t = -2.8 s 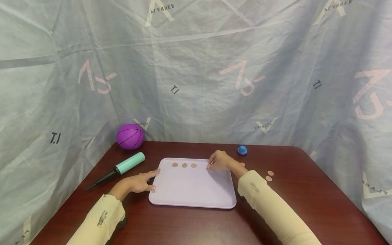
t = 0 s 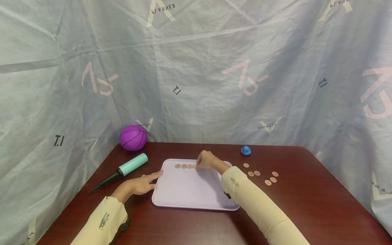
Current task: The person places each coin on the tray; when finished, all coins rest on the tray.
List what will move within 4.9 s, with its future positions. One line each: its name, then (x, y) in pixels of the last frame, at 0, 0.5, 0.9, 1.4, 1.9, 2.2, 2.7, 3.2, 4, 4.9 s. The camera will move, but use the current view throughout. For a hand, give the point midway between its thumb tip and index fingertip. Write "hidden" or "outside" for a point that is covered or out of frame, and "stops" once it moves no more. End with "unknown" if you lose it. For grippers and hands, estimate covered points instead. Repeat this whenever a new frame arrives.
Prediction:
right hand: (199, 168) (200, 167) (212, 164) (229, 166) (243, 171) (249, 172) (252, 172) (253, 174) (252, 175) (247, 177)

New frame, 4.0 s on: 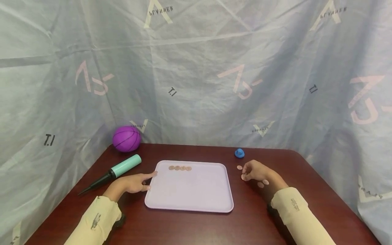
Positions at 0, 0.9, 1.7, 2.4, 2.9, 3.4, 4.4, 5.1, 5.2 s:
copper coin: (244, 177) (239, 178) (224, 171) (209, 169) (200, 170) (198, 169) (194, 169) stops
right hand: (245, 177) (241, 179) (225, 171) (210, 169) (203, 171) (200, 171) (196, 169) (212, 166) (215, 167)

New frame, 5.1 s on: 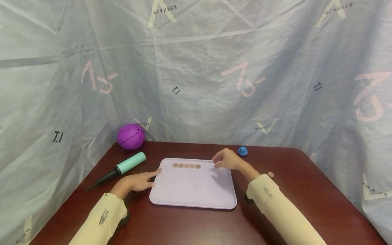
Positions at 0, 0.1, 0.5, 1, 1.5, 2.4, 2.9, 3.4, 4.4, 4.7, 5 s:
copper coin: (243, 166) (243, 166) (243, 166) (243, 166) (243, 166) (242, 166) (241, 169) (235, 167) (208, 169) (202, 170) (197, 170)
right hand: (215, 164) (218, 165) (237, 166) (245, 164) (245, 164) (245, 167) (242, 170) (236, 167) (210, 170) (204, 171) (198, 171)

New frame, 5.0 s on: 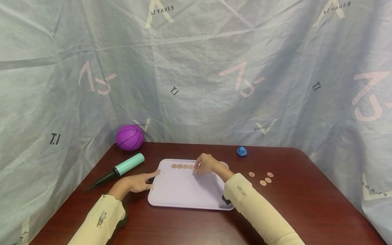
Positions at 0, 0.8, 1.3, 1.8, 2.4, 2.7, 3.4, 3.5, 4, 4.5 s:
copper coin: (195, 171) (180, 173) (174, 173) stops
right hand: (197, 172) (181, 174) (176, 173) (180, 172) (208, 168) (225, 167) (252, 172) (253, 173) (253, 176) (254, 176)

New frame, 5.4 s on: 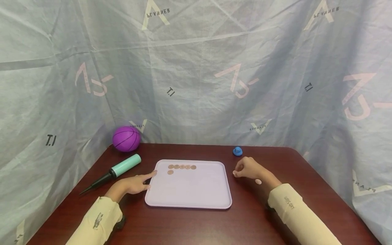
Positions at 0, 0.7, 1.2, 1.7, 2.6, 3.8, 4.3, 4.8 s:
copper coin: (235, 173) (207, 169) (193, 173) (185, 174) (176, 173) stops
right hand: (237, 174) (208, 170) (196, 174) (187, 175) (179, 174) (236, 174) (256, 179) (259, 180)

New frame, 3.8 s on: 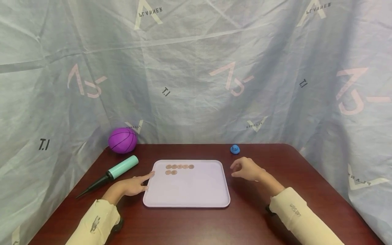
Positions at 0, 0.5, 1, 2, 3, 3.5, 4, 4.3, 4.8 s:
copper coin: (256, 179) (256, 179) (256, 179) (256, 178) (229, 170) (213, 171) (198, 173) (191, 173) (184, 174)
right hand: (234, 172) (253, 176) (256, 178) (257, 181) (229, 172) (213, 172) (200, 173) (193, 173) (187, 174)

